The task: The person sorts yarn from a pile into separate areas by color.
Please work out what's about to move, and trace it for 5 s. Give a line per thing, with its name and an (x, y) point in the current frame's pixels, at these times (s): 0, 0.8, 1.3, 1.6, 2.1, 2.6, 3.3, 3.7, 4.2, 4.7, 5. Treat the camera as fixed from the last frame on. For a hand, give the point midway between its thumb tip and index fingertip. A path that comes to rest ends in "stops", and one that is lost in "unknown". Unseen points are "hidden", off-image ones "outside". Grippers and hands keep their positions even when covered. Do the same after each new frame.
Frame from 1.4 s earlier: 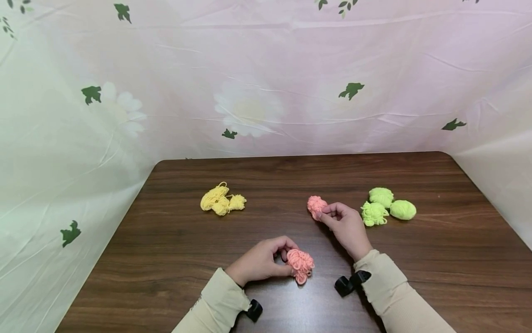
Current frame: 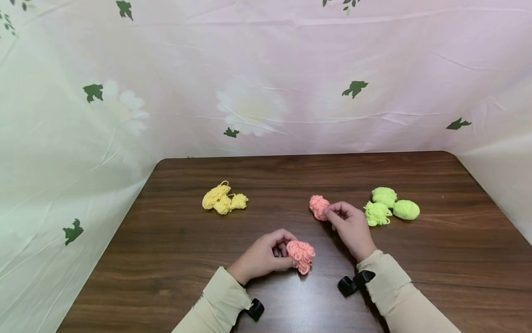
loose pink yarn bundle: (301, 255) (297, 245) (297, 242) (297, 239) (294, 232) (295, 227) (295, 225) (295, 224) (295, 224) (295, 223) (295, 220)
left hand: (302, 257) (297, 248) (299, 244) (297, 242) (296, 235) (297, 229) (297, 227) (297, 226) (296, 226) stops

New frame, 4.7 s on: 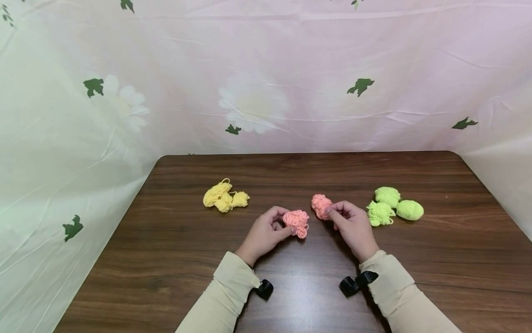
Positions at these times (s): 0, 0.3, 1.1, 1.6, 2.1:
loose pink yarn bundle: (297, 222) (297, 219) (299, 210) (303, 205) (303, 203)
left hand: (297, 224) (297, 221) (299, 211) stops

